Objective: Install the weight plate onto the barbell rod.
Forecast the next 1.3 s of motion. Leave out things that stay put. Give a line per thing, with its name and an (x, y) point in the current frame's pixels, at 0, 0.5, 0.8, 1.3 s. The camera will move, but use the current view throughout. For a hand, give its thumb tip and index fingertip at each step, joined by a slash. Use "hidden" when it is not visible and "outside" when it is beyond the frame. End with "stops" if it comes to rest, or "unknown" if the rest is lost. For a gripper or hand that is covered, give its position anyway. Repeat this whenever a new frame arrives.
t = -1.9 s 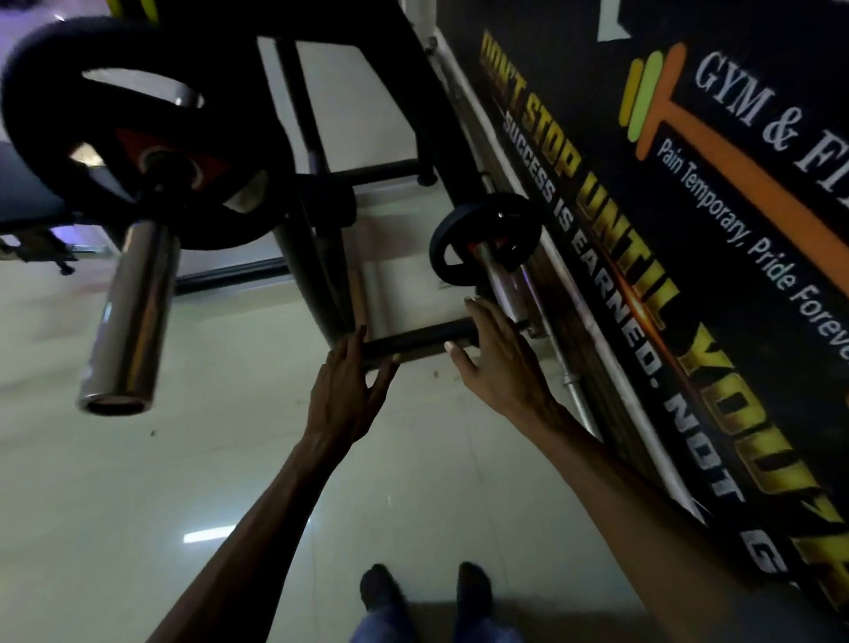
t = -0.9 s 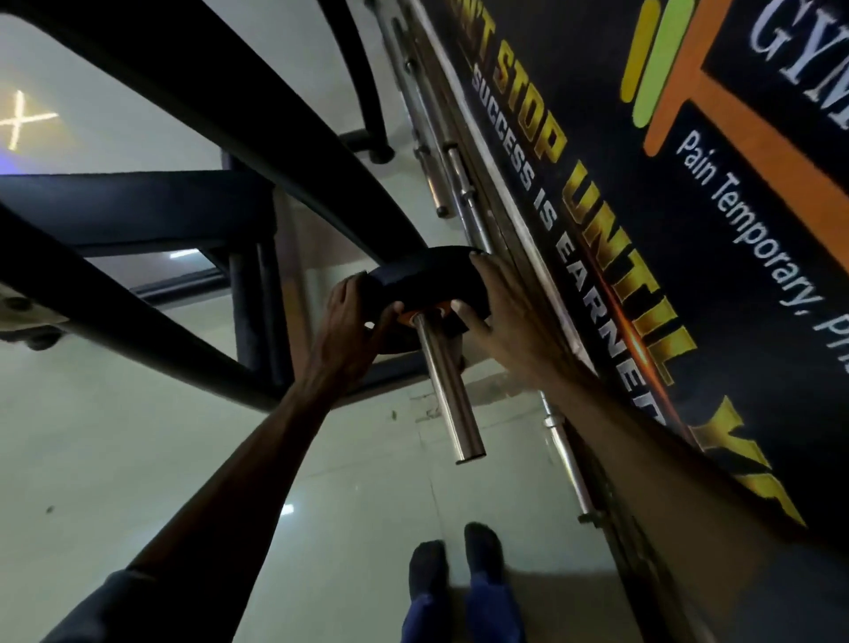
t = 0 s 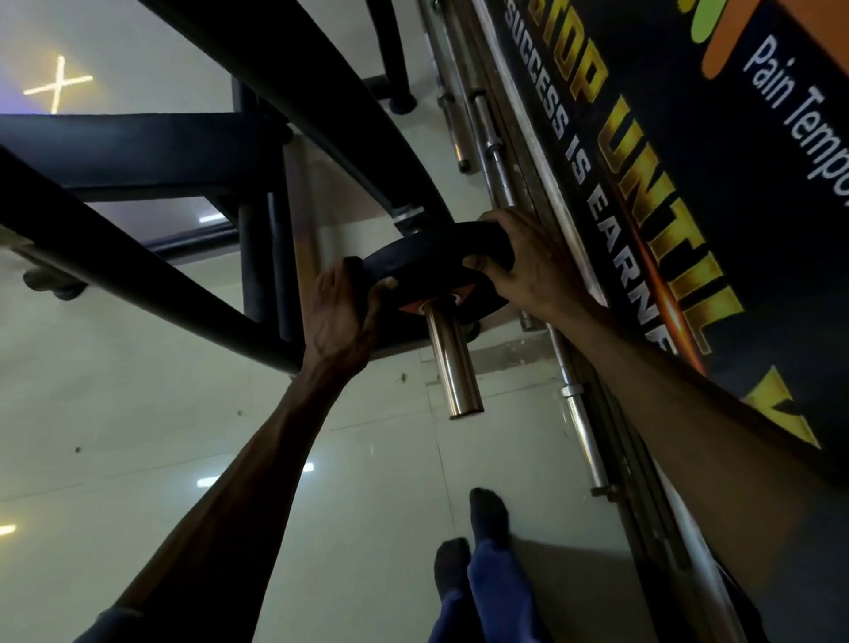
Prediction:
black weight plate with red center: (432, 282) (458, 470) (448, 642) hidden
left hand: (383, 277)/(364, 287) (398, 470)/(383, 456) outside/(354, 611) unknown
right hand: (461, 259)/(481, 230) (496, 449)/(519, 399) (490, 616)/(515, 537) unknown

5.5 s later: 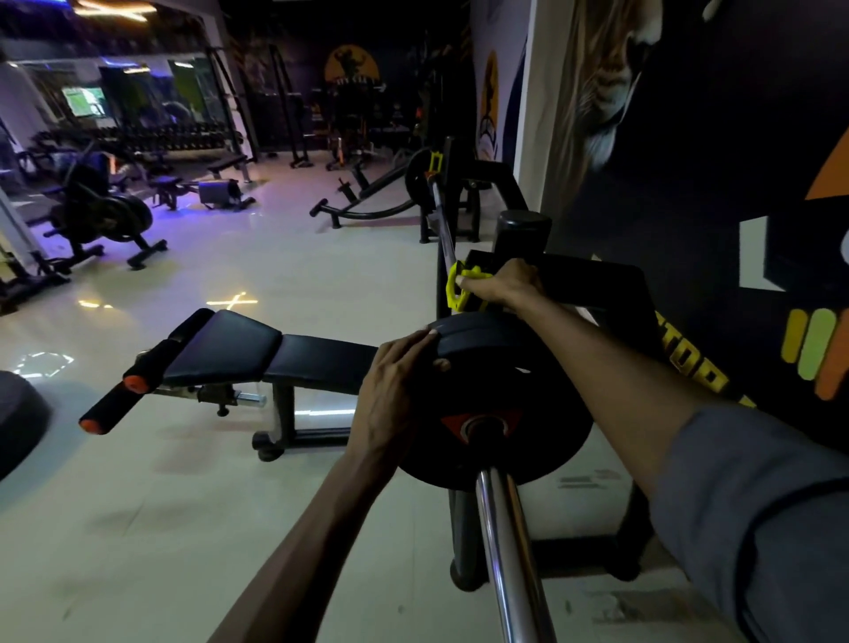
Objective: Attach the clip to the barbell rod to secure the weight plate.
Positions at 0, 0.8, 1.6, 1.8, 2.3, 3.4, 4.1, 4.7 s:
yellow barbell clip: (463, 286) (446, 239) outside outside outside (482, 438) stops
left hand: (442, 366)/(432, 331) (437, 365)/(427, 333) outside outside outside/(477, 642) (464, 456)/(453, 432) (465, 472)/(465, 420) (468, 476)/(460, 438)
right hand: (457, 279)/(496, 281) (460, 248)/(472, 262) outside outside outside/(575, 631) (524, 454)/(522, 418) (516, 450)/(499, 414) (516, 454)/(502, 426)

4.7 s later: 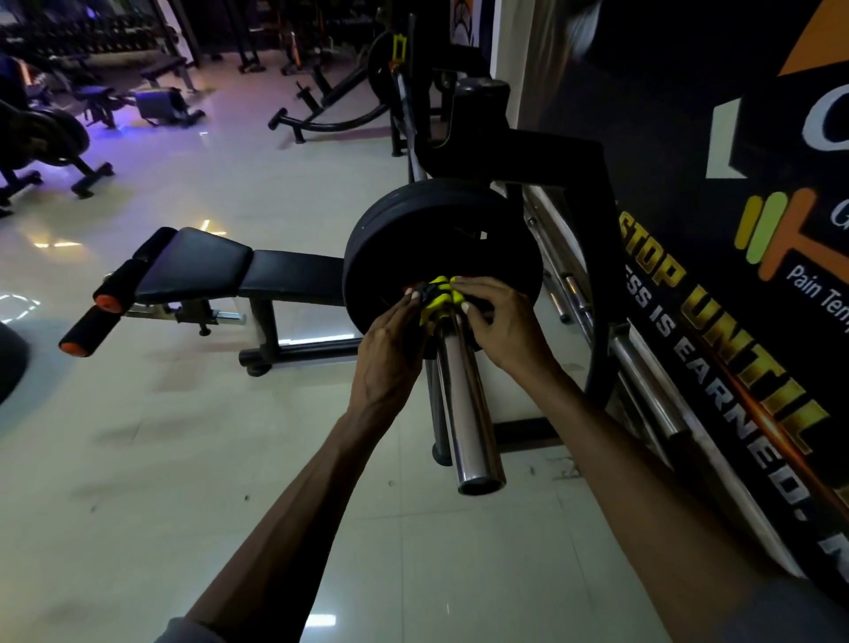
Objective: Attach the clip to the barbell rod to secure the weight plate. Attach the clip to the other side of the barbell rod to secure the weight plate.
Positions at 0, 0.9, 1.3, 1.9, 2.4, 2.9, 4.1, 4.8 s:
left hand: (427, 327)/(419, 297) (295, 552)/(264, 524) (118, 551)/(93, 529) outside outside outside (56, 138)/(64, 135) (169, 96)/(179, 92)
right hand: (470, 306)/(457, 283) (387, 528)/(396, 487) (211, 520)/(234, 475) outside/(20, 413) outside outside (84, 148)/(102, 147) (177, 104)/(191, 103)

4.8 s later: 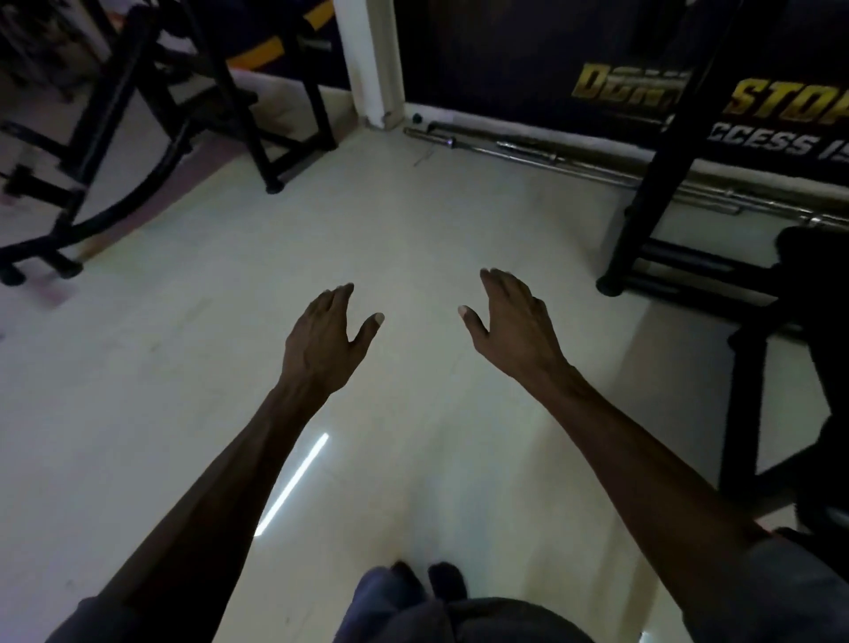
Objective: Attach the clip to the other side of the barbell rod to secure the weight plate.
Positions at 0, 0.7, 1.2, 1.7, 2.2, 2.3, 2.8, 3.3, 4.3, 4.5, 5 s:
left hand: (377, 314)/(346, 284) (433, 68)/(425, 44) outside outside outside outside outside outside outside outside outside
right hand: (468, 308)/(489, 273) (481, 83)/(509, 63) outside outside outside outside outside outside outside outside outside

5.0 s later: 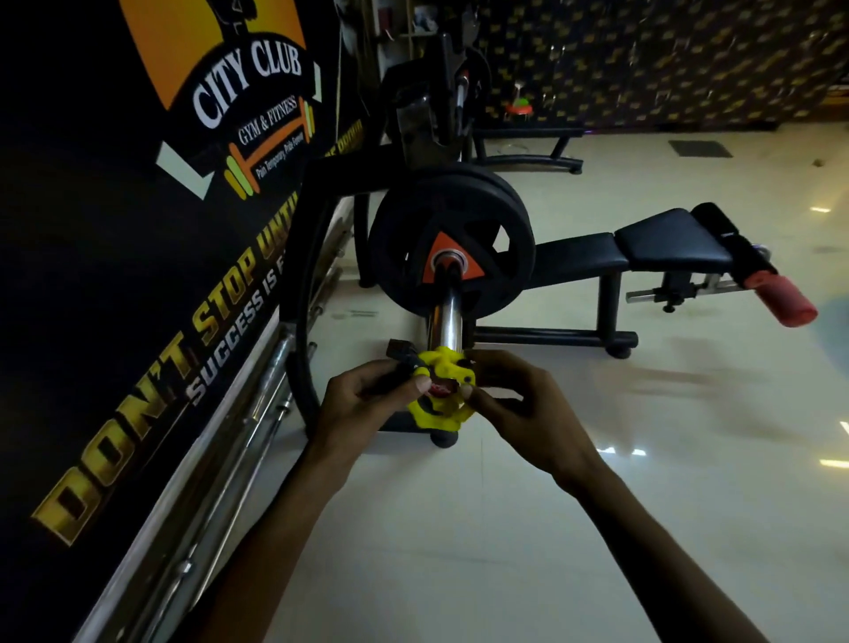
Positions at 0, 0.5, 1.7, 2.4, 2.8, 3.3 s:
yellow barbell clip: (442, 388) (444, 396) (453, 280) (448, 279) stops
left hand: (425, 381)/(422, 365) (420, 407)/(414, 368) (426, 280)/(423, 264) (422, 272)/(414, 234) (429, 269)/(421, 252) (428, 276)/(423, 270)
right hand: (466, 387)/(464, 352) (467, 413)/(467, 362) (462, 281)/(465, 258) (446, 275)/(440, 242) (457, 270)/(455, 259) (450, 272)/(446, 254)

